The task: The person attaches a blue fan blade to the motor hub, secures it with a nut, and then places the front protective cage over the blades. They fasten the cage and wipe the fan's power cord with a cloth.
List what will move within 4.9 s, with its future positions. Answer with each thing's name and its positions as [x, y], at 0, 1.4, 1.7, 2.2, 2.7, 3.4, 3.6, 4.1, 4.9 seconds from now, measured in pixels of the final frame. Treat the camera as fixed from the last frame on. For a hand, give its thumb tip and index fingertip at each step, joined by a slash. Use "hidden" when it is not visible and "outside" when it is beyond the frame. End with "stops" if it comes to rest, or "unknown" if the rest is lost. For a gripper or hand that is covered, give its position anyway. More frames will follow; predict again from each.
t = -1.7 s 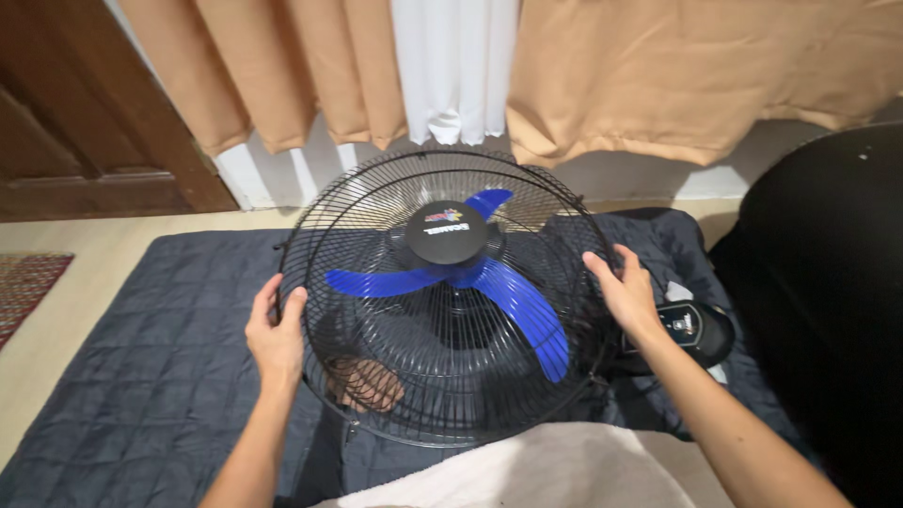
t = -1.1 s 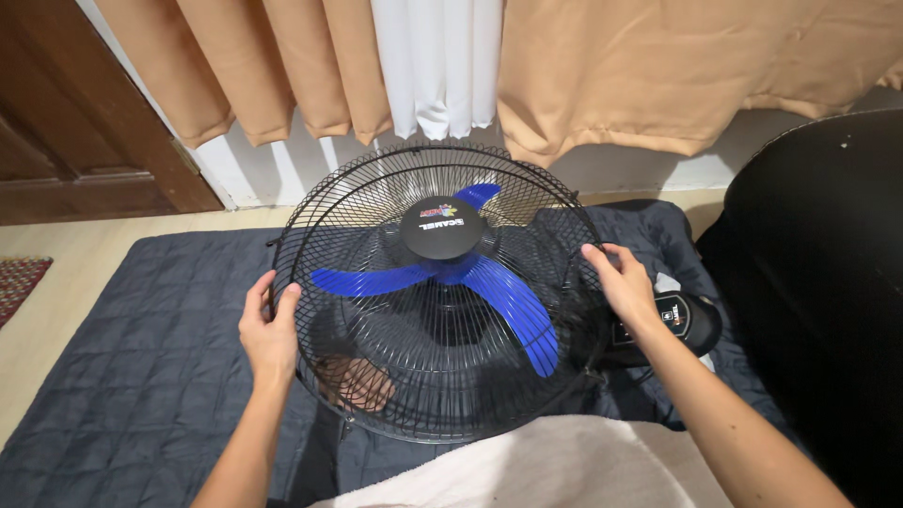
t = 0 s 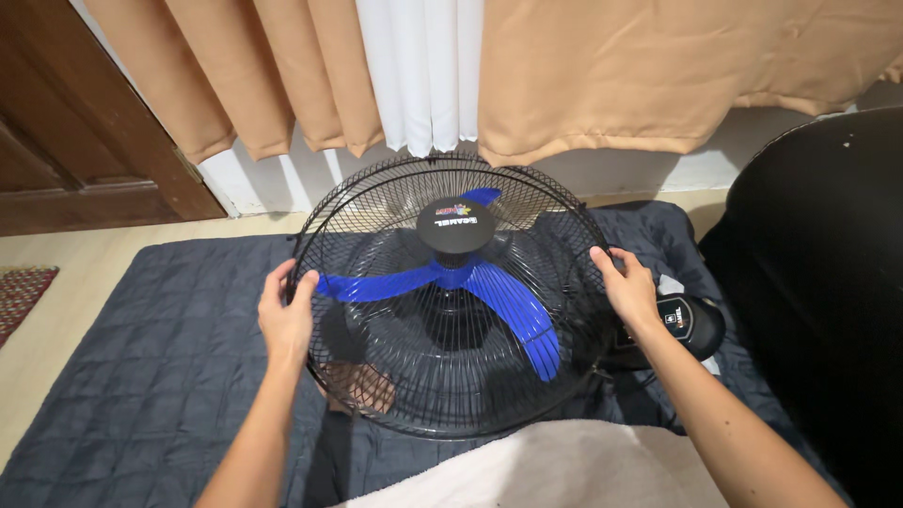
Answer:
left hand: [313, 274]/[291, 262] [309, 298]/[291, 291] [335, 305]/[321, 277] [431, 342]/[400, 287] [434, 346]/[401, 290] [436, 349]/[403, 294] [438, 351]/[403, 295] [434, 349]/[401, 296] [359, 411]/[340, 361]
right hand: [595, 251]/[613, 252] [606, 280]/[612, 272] [607, 332]/[614, 306] [595, 394]/[603, 321] [597, 388]/[599, 328] [597, 375]/[600, 331] [596, 369]/[603, 331] [604, 360]/[606, 323] [431, 371]/[443, 309]

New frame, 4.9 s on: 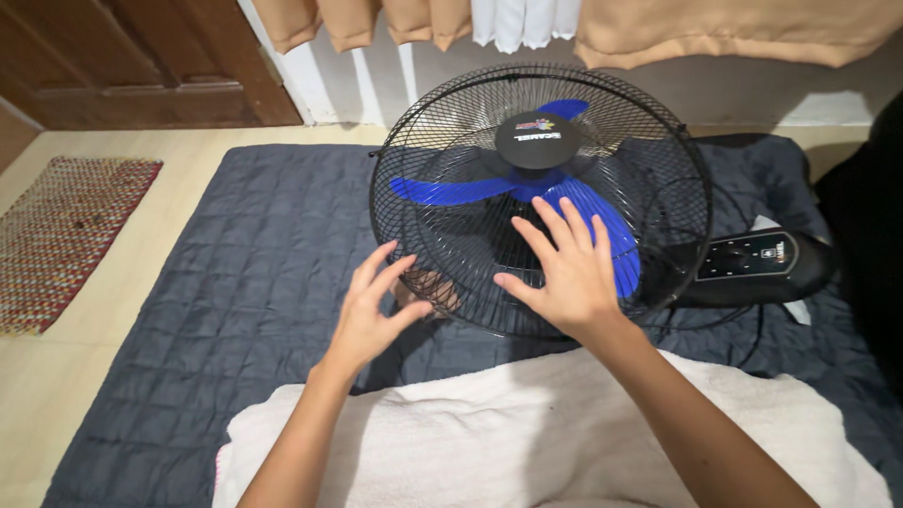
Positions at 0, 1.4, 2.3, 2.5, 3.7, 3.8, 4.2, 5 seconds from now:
left hand: [425, 310]/[410, 261] [436, 322]/[412, 254] [370, 168]/[364, 160] [372, 167]/[364, 158] [368, 177]/[374, 162] [370, 182]/[377, 165] [375, 166]/[376, 164] [376, 166]/[367, 165]
right hand: [501, 282]/[520, 220] [495, 312]/[518, 219] [443, 154]/[449, 125] [455, 134]/[459, 114] [450, 137]/[454, 117] [449, 136]/[453, 117] [487, 116]/[485, 98] [605, 140]/[648, 112]

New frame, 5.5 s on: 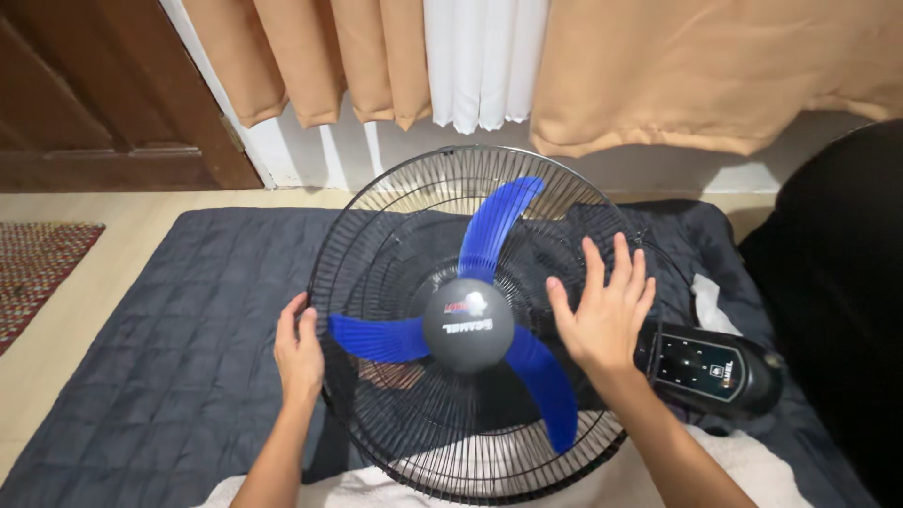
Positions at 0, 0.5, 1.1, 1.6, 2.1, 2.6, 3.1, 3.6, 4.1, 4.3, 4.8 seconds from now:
left hand: [308, 311]/[303, 296] [342, 271]/[316, 250] [375, 212]/[357, 191] [376, 211]/[348, 193] [394, 170]/[398, 158] [415, 163]/[415, 162] [481, 205]/[448, 155] [482, 206]/[448, 158] [479, 206]/[447, 158] [481, 205]/[447, 157] [403, 294]/[374, 245]
right hand: [551, 285]/[589, 244] [572, 233]/[604, 196] [560, 200]/[585, 168] [535, 185]/[554, 162] [499, 183]/[518, 158] [495, 184]/[519, 159] [652, 206]/[660, 190] [637, 238]/[637, 220] [640, 240]/[633, 217] [641, 244]/[628, 219] [654, 309]/[666, 276]

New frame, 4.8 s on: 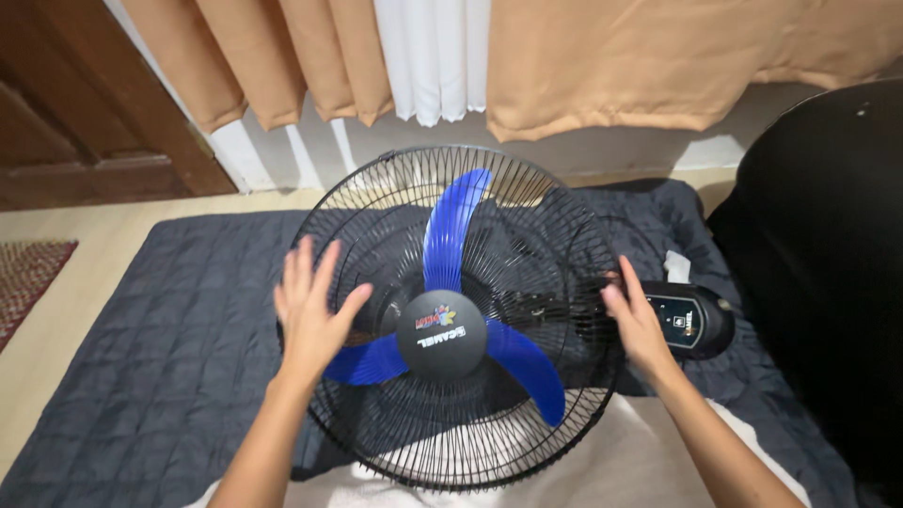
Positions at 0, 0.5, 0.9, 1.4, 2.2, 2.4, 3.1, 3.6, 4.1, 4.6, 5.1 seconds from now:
black electric fan with wire cage and blue blades: [451, 317] [447, 320] [450, 278] [453, 264] [442, 262] [441, 265] [447, 261] [455, 265] stops
small pinkish-brown cloth: [353, 343] [353, 343] [353, 343] [353, 343] [353, 343] [353, 343] [353, 343] [370, 360] [307, 225] [450, 236] [412, 223]
left hand: [366, 293]/[334, 248] [317, 339]/[270, 308] [332, 258]/[297, 236] [346, 238]/[334, 216] [379, 238]/[375, 222] [390, 248]/[381, 223] [325, 247]/[322, 229] [362, 376]/[351, 341] [310, 253]/[297, 225] [460, 249]/[475, 240] [405, 238]/[417, 229]
right hand: [609, 291]/[621, 260] [589, 318]/[620, 275] [585, 239]/[607, 237] [593, 226]/[606, 219] [565, 232]/[569, 217] [560, 228]/[555, 211] [492, 236]/[518, 204] [465, 250]/[494, 212] [488, 235]/[497, 214] stops

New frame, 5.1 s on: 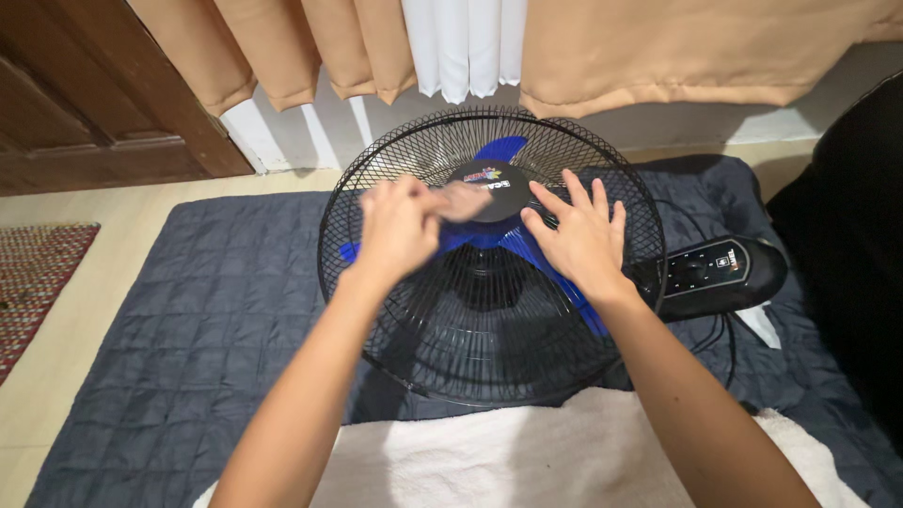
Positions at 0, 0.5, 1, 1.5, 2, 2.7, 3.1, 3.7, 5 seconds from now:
small pinkish-brown cloth: [442, 203] [469, 231] [482, 285] [483, 240] [489, 221] [493, 227] [546, 252] [622, 205] [632, 173]
left hand: [433, 220]/[447, 210] [469, 246]/[484, 232] [491, 321]/[504, 305] [507, 269]/[519, 255] [517, 237]/[525, 228] [528, 246]/[533, 231] [548, 269]/[568, 249] [467, 246]/[465, 213] [468, 252]/[468, 217]
right hand: [525, 218]/[534, 186] [530, 213]/[539, 182] [530, 214]/[539, 184] [561, 248]/[578, 207] [560, 244]/[576, 206] [580, 237]/[589, 203] [571, 245]/[574, 205] [620, 216]/[620, 189] [627, 180]/[625, 167]

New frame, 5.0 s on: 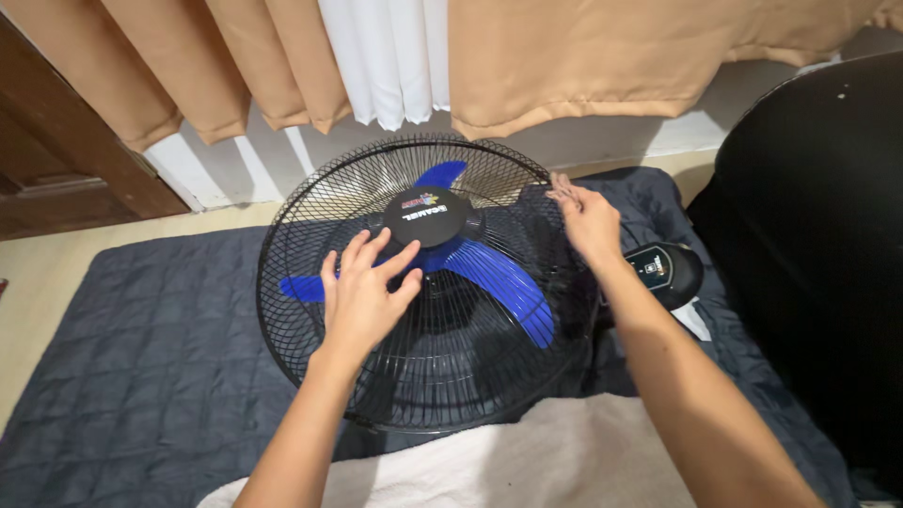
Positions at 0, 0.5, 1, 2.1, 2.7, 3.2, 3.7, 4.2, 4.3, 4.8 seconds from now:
black electric fan with wire cage and blue blades: [429, 275] [429, 275] [429, 275] [425, 276] [351, 260] [355, 269] stops
small pinkish-brown cloth: [563, 190] [530, 186] [492, 189] [570, 249] [493, 234] [511, 230] [585, 246] [605, 231] [595, 217] [562, 228]
left hand: [417, 278]/[414, 245] [414, 278]/[411, 246] [417, 280]/[411, 248] [283, 296]/[257, 304] [211, 279]/[180, 265] [382, 250]/[343, 222] [504, 324]/[495, 272] [492, 311]/[492, 282] [496, 301]/[496, 276] [498, 293]/[499, 254]
right hand: [559, 197]/[556, 186] [526, 194]/[519, 178] [493, 211]/[487, 192] [577, 210]/[570, 199] [505, 201]/[499, 185] [513, 211]/[507, 198] [577, 247]/[587, 233] [594, 232]/[603, 215] [580, 245]/[578, 227] [555, 251]/[551, 239]

